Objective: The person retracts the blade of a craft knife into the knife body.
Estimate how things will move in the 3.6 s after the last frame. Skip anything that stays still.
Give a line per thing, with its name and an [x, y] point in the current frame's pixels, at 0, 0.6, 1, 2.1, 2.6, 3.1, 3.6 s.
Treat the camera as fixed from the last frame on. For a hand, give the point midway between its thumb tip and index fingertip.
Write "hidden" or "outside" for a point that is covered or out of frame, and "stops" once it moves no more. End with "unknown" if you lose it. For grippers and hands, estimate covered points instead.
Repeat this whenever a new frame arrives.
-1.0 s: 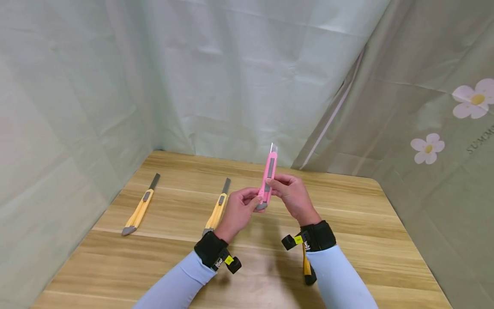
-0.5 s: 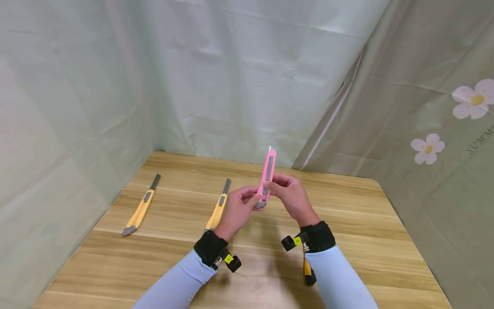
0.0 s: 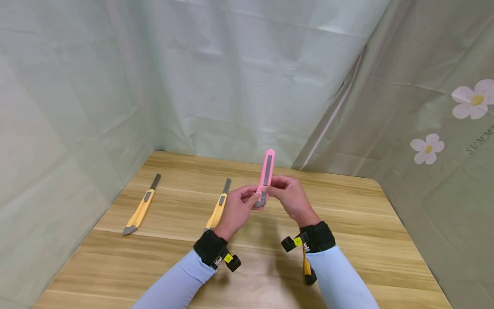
pink craft knife: [266, 179] [266, 180] [268, 192] [285, 248] [293, 249] stops
left hand: [254, 192] [254, 193] [257, 207] [274, 263] [282, 265] stops
right hand: [255, 184] [255, 187] [257, 198] [279, 222] [283, 222] [283, 225] [283, 221]

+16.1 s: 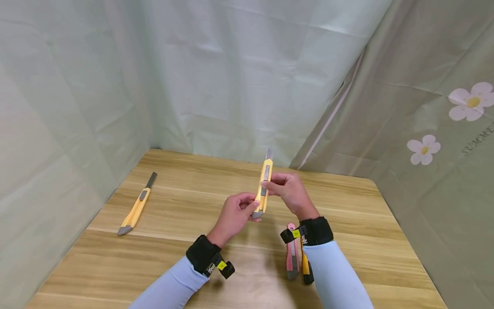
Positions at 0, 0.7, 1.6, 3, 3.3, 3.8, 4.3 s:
yellow craft knife with grey end: [263, 188] [263, 187] [263, 187] [262, 186] [263, 186] [264, 199] [267, 220]
left hand: [252, 202] [253, 201] [252, 201] [252, 200] [252, 200] [253, 214] [256, 234]
right hand: [253, 182] [254, 184] [253, 187] [252, 193] [252, 194] [254, 205] [261, 205]

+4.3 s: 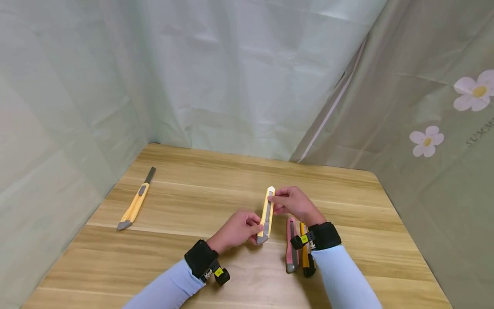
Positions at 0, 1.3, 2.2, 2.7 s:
yellow craft knife with grey end: [266, 215] [273, 242] stops
left hand: [256, 229] [260, 255] [259, 255] [249, 243]
right hand: [261, 200] [266, 217] [267, 217] [262, 204]

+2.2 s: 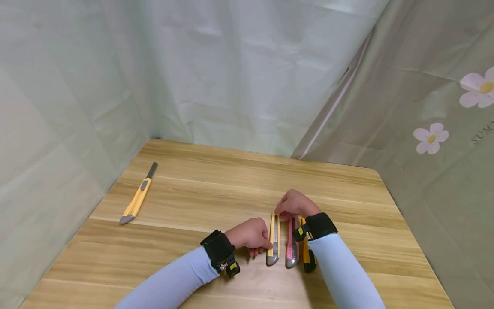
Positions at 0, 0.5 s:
left hand: [260, 251] [250, 239]
right hand: [267, 213] [263, 200]

